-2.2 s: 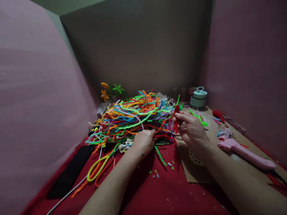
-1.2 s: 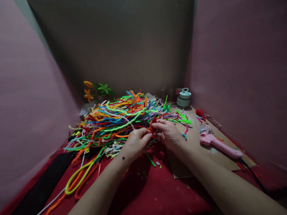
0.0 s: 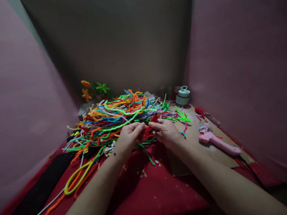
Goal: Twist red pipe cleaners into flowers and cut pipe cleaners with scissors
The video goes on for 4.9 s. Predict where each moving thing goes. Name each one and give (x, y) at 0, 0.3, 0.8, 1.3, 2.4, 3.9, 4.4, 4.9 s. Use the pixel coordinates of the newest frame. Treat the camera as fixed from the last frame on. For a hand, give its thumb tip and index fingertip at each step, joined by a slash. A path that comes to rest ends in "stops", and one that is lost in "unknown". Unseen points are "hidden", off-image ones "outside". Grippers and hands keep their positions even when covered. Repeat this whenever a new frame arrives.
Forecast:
folded red pipe cleaner petal: (152, 122) (154, 122) (155, 121) (147, 108) (160, 138) (161, 141) stops
left hand: (146, 125)/(149, 133) (151, 132)/(149, 138) (149, 132)/(150, 136) (143, 122)/(143, 124) (164, 131)/(164, 135) (113, 102)/(115, 104) (101, 102)/(104, 103) (98, 101)/(99, 101)
right hand: (149, 124)/(151, 125) (149, 124)/(152, 126) (151, 122)/(154, 124) (153, 118)/(153, 126) (129, 167)/(138, 168) (136, 159)/(144, 167) stops

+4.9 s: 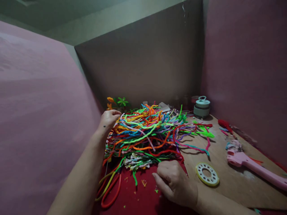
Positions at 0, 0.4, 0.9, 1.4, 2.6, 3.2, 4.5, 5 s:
long red pipe cleaner: hidden hidden hidden hidden (165, 103) (164, 97) (214, 139) (190, 122)
left hand: (120, 115)/(121, 114) (115, 130)/(114, 130) (108, 128)/(109, 127) (112, 125)/(113, 122) (152, 127)/(155, 124) (153, 127)/(156, 125) (152, 128)/(156, 122) (172, 149)/(174, 131)
right hand: (156, 174)/(164, 186) (155, 179)/(162, 189) (154, 175)/(160, 184) (153, 123)/(148, 122) (220, 62)/(219, 59) (157, 114)/(157, 114) (214, 135)/(210, 136) (180, 129)/(182, 129)

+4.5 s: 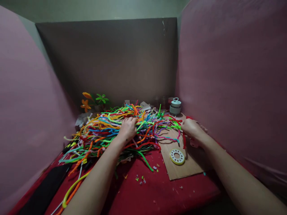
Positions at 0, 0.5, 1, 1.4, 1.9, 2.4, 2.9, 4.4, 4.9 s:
long red pipe cleaner: (183, 130) (166, 115) (155, 128) (146, 131) (147, 134) (144, 143) (134, 137) (139, 146) (141, 143)
scissors with yellow and red handles: (76, 188) (76, 188) (76, 188) (76, 188) (76, 188) (76, 188) (76, 188) (93, 183) hidden
left hand: (134, 125)/(138, 120) (152, 138)/(154, 124) (138, 135)/(139, 132) (121, 127)/(123, 127) (129, 131)/(130, 130) (137, 135)/(140, 136) (132, 136)/(133, 140) (90, 185)/(91, 182) unknown
right hand: (183, 128)/(181, 129) (158, 121)/(160, 122) (152, 130)/(154, 130) (162, 122)/(163, 121) (161, 125)/(157, 124) (155, 133)/(153, 122) (135, 137)/(134, 140) (139, 145)/(140, 145) (140, 142)/(143, 141)

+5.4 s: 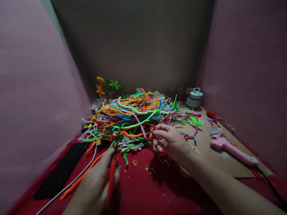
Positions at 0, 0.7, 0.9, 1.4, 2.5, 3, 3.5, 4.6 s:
long red pipe cleaner: (152, 137) (152, 133) (152, 134) (153, 135) (153, 137) (152, 138) (153, 137) (154, 157)
scissors with yellow and red handles: hidden (142, 155) (142, 156) (142, 157) (142, 158) (142, 159) (146, 155) (103, 164)
right hand: (153, 132)/(155, 131) (153, 134)/(154, 133) (151, 135)/(152, 135) (151, 138)/(152, 137) (150, 140)/(152, 140) (148, 141)/(150, 141) (149, 137)/(150, 138) (151, 133)/(151, 137)

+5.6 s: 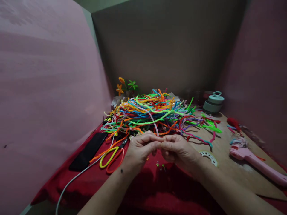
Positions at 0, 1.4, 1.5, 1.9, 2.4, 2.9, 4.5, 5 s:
long red pipe cleaner: (161, 142) (163, 141) (162, 141) (163, 136) (162, 134) (162, 134) (143, 120) (149, 122)
left hand: (162, 144)/(164, 142) (163, 139)/(160, 143) (162, 139)/(158, 143) (163, 136)/(163, 135) (162, 129)/(160, 134) (161, 134)/(163, 131) unknown
right hand: (160, 145)/(165, 150) (162, 144)/(167, 146) (161, 143)/(166, 147) (163, 137)/(169, 141) (163, 136)/(164, 142) (164, 133)/(164, 140) (168, 131)/(167, 135) (165, 132)/(162, 138)

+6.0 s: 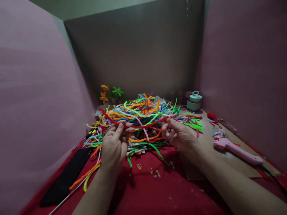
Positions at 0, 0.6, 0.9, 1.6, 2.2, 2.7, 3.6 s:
long red pipe cleaner: (137, 127) (150, 140) (149, 138) (144, 134) (145, 135) (145, 137) (142, 134)
left hand: (125, 124)/(125, 122) (148, 134)/(150, 134) (147, 133)/(149, 133) (147, 134)/(150, 134) (147, 133)/(149, 134) (145, 134)/(144, 137) (152, 138)/(149, 143)
right hand: (167, 120)/(164, 123) (157, 130)/(152, 127) (153, 134)/(149, 140) (149, 142)/(149, 153) (152, 140)/(153, 148) (153, 137)/(150, 148) (150, 143)/(152, 150)

